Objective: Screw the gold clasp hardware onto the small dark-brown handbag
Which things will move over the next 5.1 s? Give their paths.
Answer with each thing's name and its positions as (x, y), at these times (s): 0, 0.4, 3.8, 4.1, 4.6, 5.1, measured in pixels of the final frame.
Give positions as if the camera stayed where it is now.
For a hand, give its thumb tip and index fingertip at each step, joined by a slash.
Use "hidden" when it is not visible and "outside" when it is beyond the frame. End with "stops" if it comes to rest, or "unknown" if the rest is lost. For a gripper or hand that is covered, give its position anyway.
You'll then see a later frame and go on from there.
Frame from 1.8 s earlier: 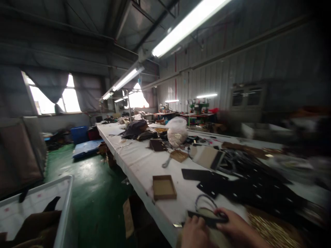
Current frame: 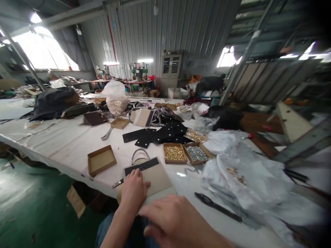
beige handbag panel with dark strip and handle: (150, 183) (151, 185) hidden hidden hidden (144, 192)
right hand: (146, 231)/(145, 223) (280, 181)/(275, 180) unknown

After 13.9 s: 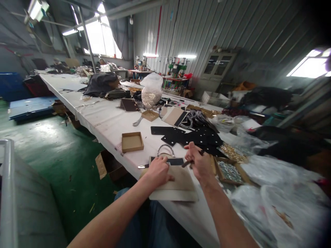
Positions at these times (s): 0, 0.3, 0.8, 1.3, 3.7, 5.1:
beige handbag panel with dark strip and handle: (174, 179) (171, 180) (167, 181) (169, 180) hidden hidden
black hand tool: (191, 159) (173, 153) (168, 152) (172, 151) (176, 149) (174, 146)
left hand: (177, 179)/(168, 169) (172, 176)/(166, 169) (168, 174)/(165, 169) (169, 174)/(165, 169) (169, 173)/(167, 166) (168, 170)/(166, 165)
right hand: (191, 143)/(188, 149) (171, 140)/(174, 153) (165, 142)/(170, 153) (168, 140)/(171, 152) (168, 139)/(173, 150) (165, 138)/(169, 150)

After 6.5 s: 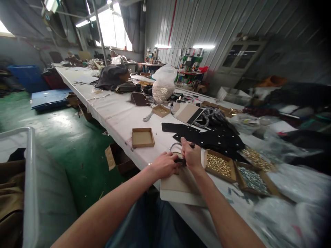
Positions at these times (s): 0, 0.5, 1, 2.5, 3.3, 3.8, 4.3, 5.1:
black hand tool: (188, 152) (186, 153) (184, 155) (185, 157) (193, 158) (188, 158) (189, 157) (182, 152)
right hand: (182, 137)/(185, 151) (179, 137)/(184, 151) (178, 131)/(183, 140) (183, 141)/(184, 154) (193, 138)/(193, 151) (187, 141)/(187, 153) (185, 141)/(187, 153) (178, 130)/(183, 142)

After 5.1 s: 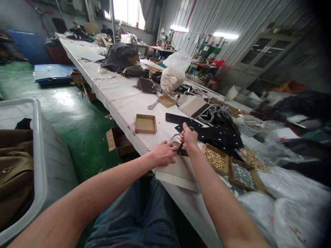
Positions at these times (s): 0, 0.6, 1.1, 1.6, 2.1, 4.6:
beige handbag panel with dark strip and handle: (177, 169) (175, 170) (174, 170) (174, 169) (174, 168) (196, 173)
black hand tool: (184, 141) (180, 139) (182, 145) (183, 144) (182, 145) (242, 180)
left hand: (176, 162)/(175, 154) (176, 162)/(173, 156) (175, 161)/(170, 157) (175, 160)/(170, 157) (175, 160)/(172, 157) (189, 163)/(187, 168)
right hand: (184, 119)/(187, 132) (176, 122)/(180, 133) (182, 128)/(182, 141) (183, 129)/(183, 141) (183, 130)/(182, 142) (244, 160)/(230, 175)

